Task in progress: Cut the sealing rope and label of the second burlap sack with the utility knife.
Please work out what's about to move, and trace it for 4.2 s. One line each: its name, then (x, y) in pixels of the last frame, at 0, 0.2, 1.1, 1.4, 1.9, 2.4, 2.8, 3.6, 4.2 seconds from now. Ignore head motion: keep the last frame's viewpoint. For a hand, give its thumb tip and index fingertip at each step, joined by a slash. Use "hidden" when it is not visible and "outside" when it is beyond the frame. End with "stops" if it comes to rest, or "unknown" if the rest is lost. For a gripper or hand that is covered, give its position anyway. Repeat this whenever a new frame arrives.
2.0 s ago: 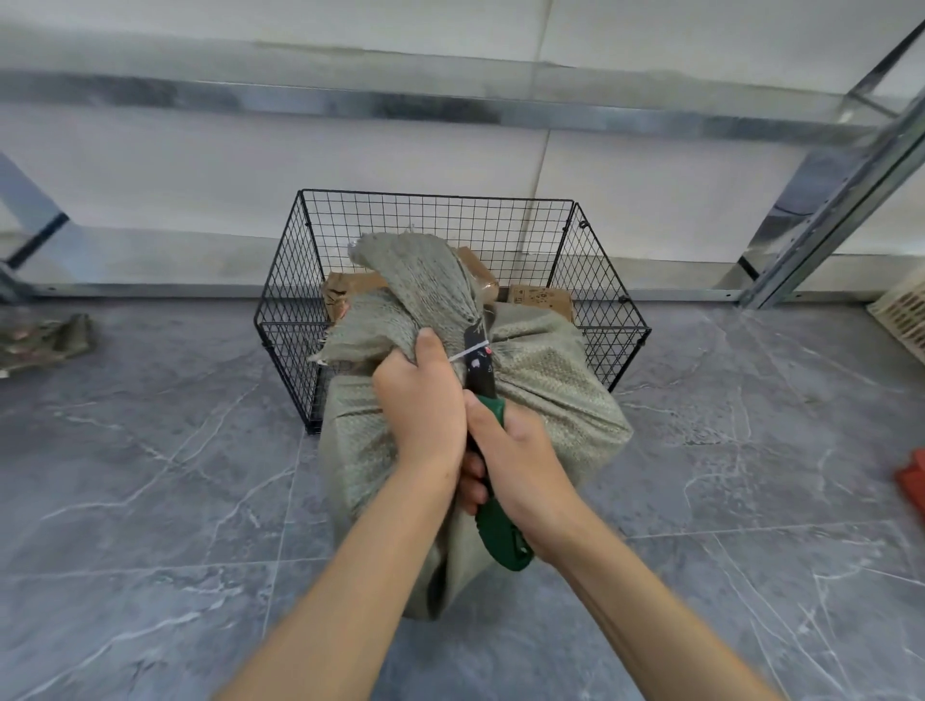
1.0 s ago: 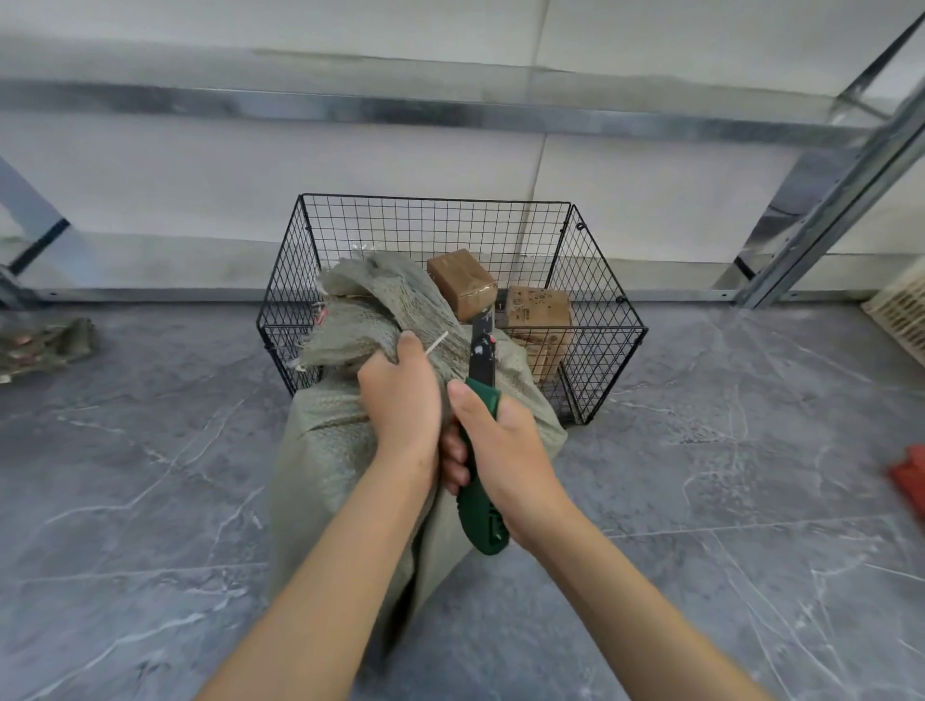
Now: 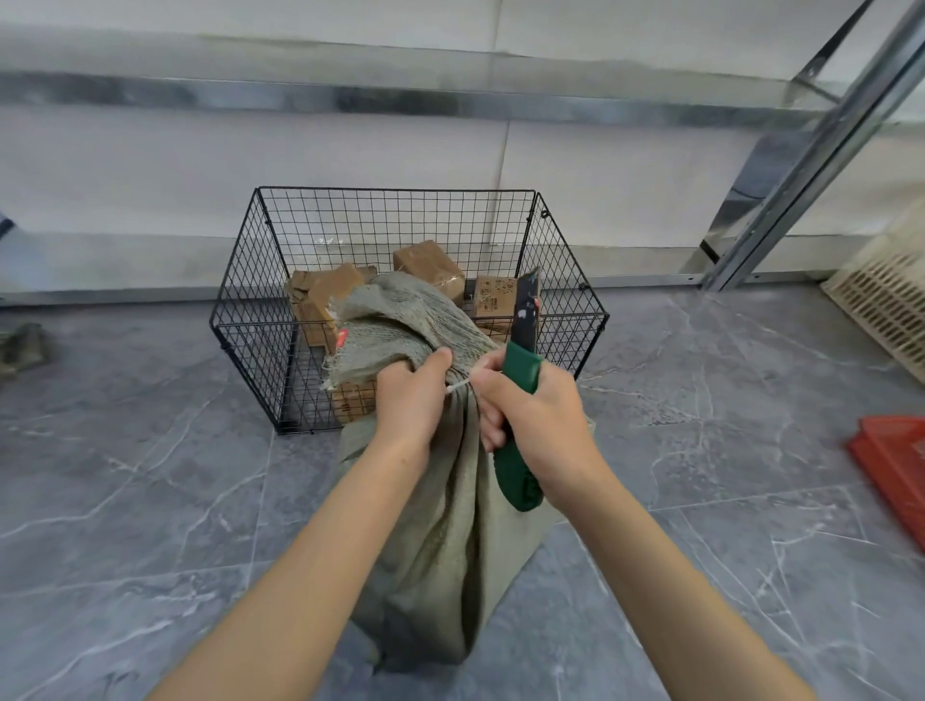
gray-green woven sack: (445, 484) (447, 479) (604, 511) (639, 526) (685, 547) (665, 520) (588, 485) (523, 472) (541, 504)
green utility knife: (519, 393) (556, 378) (827, 492) (837, 553) (895, 618) (816, 519) (726, 431) (574, 366) (587, 375)
white sealing tie: (457, 386) (472, 385) (742, 460) (770, 520) hidden hidden hidden hidden hidden
left hand: (445, 344)/(441, 371) (432, 344)/(427, 367) (680, 441)/(664, 481) (751, 477)/(732, 514) (805, 510)/(783, 539) (757, 457)/(746, 496) (647, 384)/(635, 426) (515, 294)/(487, 283) (519, 359)/(535, 342)
right hand: (473, 372)/(479, 381) (509, 351)/(520, 360) (805, 468)/(800, 474) (821, 530)/(824, 539) (882, 595)/(874, 594) (788, 494)/(795, 499) (690, 408)/(693, 412) (540, 341)/(528, 337) (536, 324)/(535, 357)

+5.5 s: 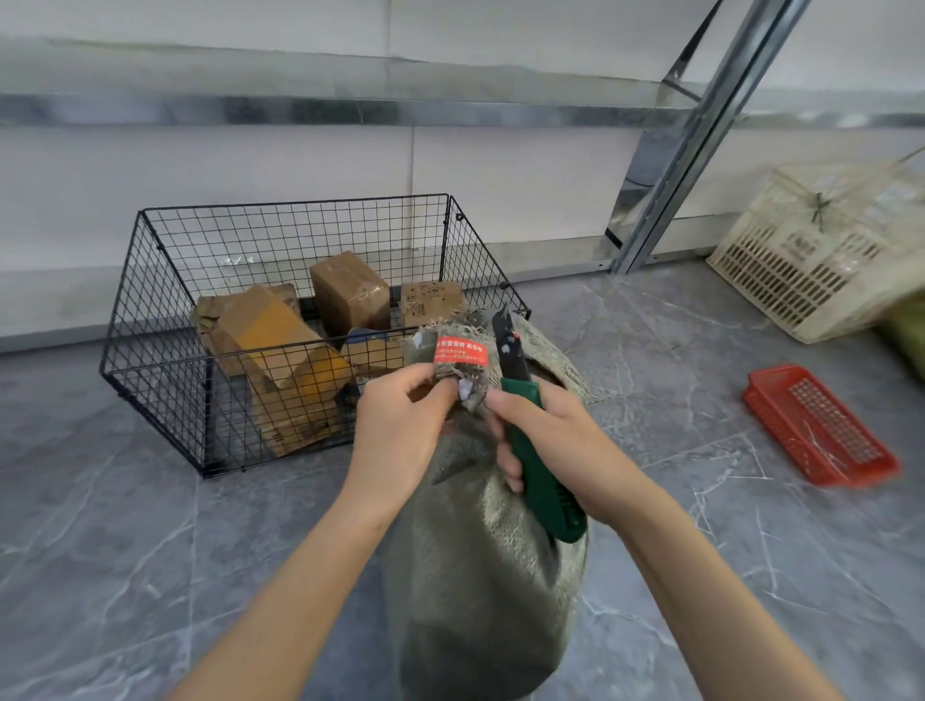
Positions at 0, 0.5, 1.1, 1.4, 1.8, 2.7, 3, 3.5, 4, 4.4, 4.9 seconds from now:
gray-green woven sack: (484, 528) (477, 526) (488, 520) (495, 519) (497, 519) (494, 510) (497, 509) (499, 501) (497, 502) (498, 511) (510, 521)
green utility knife: (532, 431) (523, 472) (532, 459) (533, 455) (532, 447) (508, 422) (506, 411) (524, 424) (539, 433) (540, 438) (537, 407)
left hand: (455, 377)/(479, 382) (462, 361)/(469, 373) (457, 356)/(472, 365) (465, 354)/(477, 359) (458, 349)/(474, 367) (444, 359)/(451, 360) (462, 358)/(461, 360) (462, 320)/(472, 332) (473, 292)/(499, 339) (474, 298)/(481, 353) (449, 315)/(470, 367)
right hand: (484, 391)/(499, 427) (471, 444)/(491, 478) (478, 431)/(499, 463) (482, 417)/(505, 452) (486, 395)/(492, 424) (476, 396)/(489, 417) (482, 391)/(500, 404) (479, 384)/(487, 403) (492, 392)/(500, 413) (490, 387)/(494, 412) (499, 352)/(505, 379)

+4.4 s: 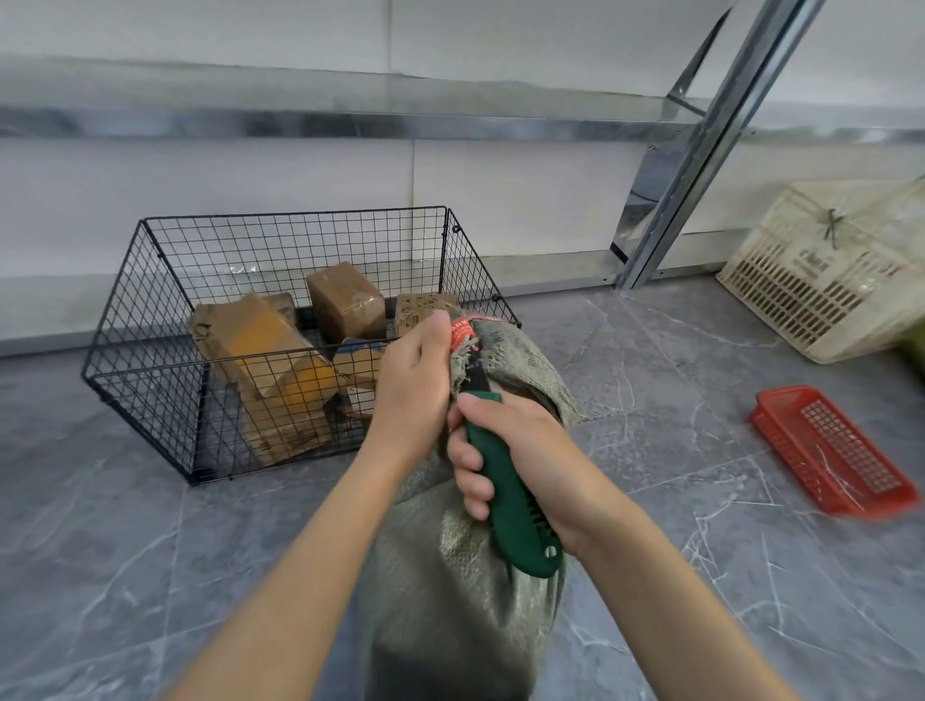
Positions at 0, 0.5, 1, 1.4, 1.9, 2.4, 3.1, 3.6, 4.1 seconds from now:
gray-green woven sack: (457, 532) (468, 542) (462, 536) (460, 538) (460, 543) (462, 534) (467, 532) (496, 531) (529, 512)
green utility knife: (499, 455) (495, 423) (500, 415) (484, 431) (482, 454) (532, 409) (569, 410) (622, 414) (645, 415)
left hand: (440, 308)/(448, 365) (414, 325)/(433, 378) (403, 324)/(444, 357) (442, 400)/(421, 321) (421, 412)/(429, 418) (415, 421)/(431, 429) (450, 374)/(461, 319) (526, 392)/(514, 416) (561, 378)/(569, 405)
right hand: (449, 400)/(450, 426) (459, 363)/(462, 391) (462, 363)/(467, 398) (432, 394)/(435, 388) (424, 462)/(420, 434) (483, 361)/(501, 371) (553, 366)/(548, 381) (595, 366)/(604, 378) (603, 365)/(613, 379)

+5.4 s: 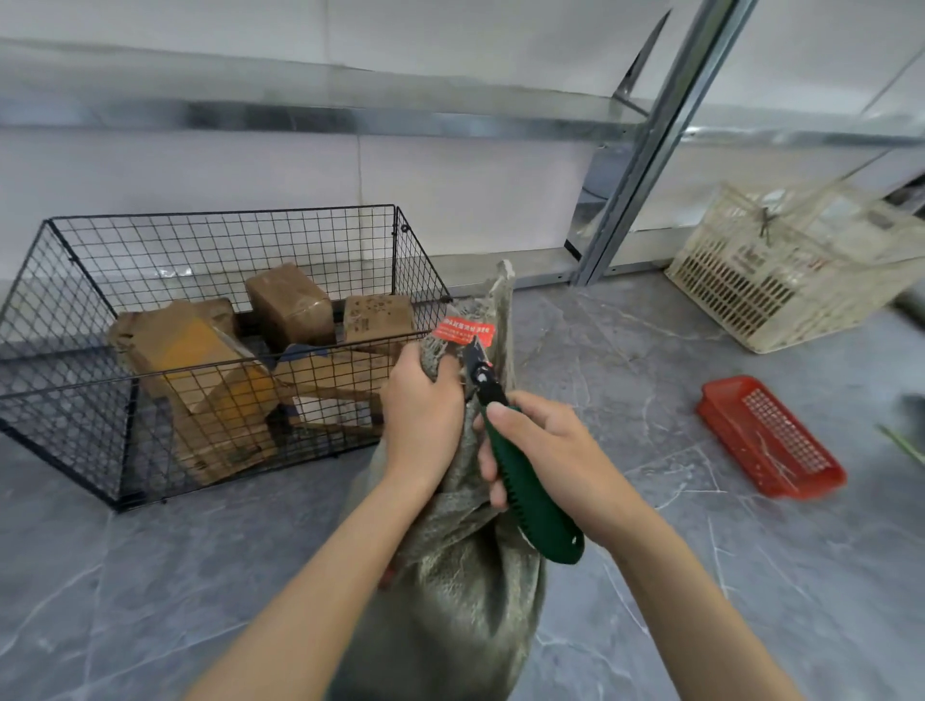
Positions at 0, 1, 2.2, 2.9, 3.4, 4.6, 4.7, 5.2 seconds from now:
gray-green woven sack: (448, 528) (454, 530) (465, 488) (468, 485) (466, 491) (419, 594) (412, 600) (392, 610)
green utility knife: (516, 452) (519, 434) (550, 379) (545, 403) (559, 404) (444, 496) (437, 503) (416, 505)
left hand: (442, 351)/(449, 362) (469, 364)/(458, 387) (559, 280)/(564, 287) (554, 276)/(595, 277) (549, 286)/(552, 311) (406, 336)/(416, 370) (396, 335)/(407, 363) (383, 330)/(376, 388)
right hand: (486, 403)/(479, 431) (505, 381)/(491, 414) (531, 355)/(515, 363) (535, 352)/(523, 377) (553, 349)/(539, 370) (409, 410)/(408, 463) (405, 415)/(405, 472) (388, 413)/(378, 461)

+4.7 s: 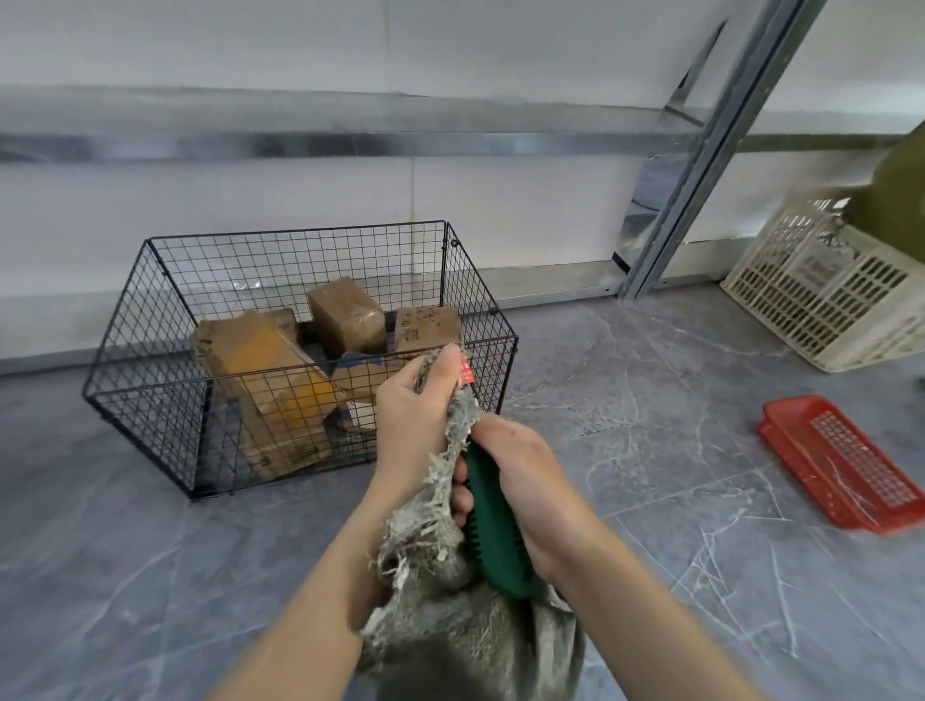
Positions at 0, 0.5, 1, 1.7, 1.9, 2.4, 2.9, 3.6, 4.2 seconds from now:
gray-green woven sack: (465, 595) (448, 601) (453, 594) (469, 577) (484, 566) (501, 586) (538, 573) (556, 579) (553, 572)
green utility knife: (491, 503) (466, 502) (469, 492) (477, 454) (491, 435) (531, 425) (688, 438) (717, 585) (662, 626)
left hand: (454, 343)/(463, 370) (442, 339)/(435, 392) (448, 341)/(450, 390) (429, 327)/(445, 366) (444, 339)/(469, 354) (490, 402)/(472, 373) (614, 457)/(612, 444) (646, 556)/(638, 516) (637, 545)/(610, 509)
right hand: (461, 419)/(463, 470) (445, 416)/(437, 460) (456, 417)/(442, 448) (467, 395)/(434, 410) (488, 378)/(462, 378) (522, 372)/(503, 390) (659, 414)/(642, 409) (689, 573)/(691, 558) (654, 641)/(665, 637)

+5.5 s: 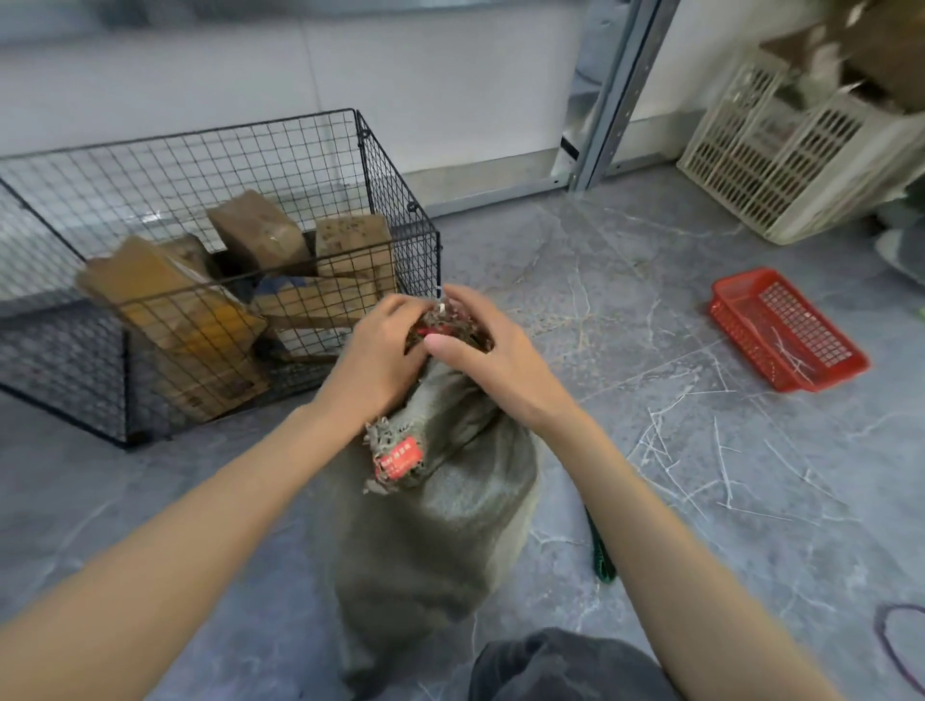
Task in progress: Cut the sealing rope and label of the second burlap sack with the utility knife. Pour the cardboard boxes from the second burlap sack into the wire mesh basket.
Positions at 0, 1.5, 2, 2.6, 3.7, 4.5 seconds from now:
gray-green woven sack: (431, 491) (388, 488) (393, 493) (392, 484) hidden hidden
left hand: (429, 342)/(429, 312) (293, 503)/(314, 487) (289, 671)/(300, 651) (310, 672)/(321, 670) unknown
right hand: (423, 340)/(438, 290) (370, 354)/(349, 331) (367, 350)/(362, 337) (366, 355)/(371, 340) unknown

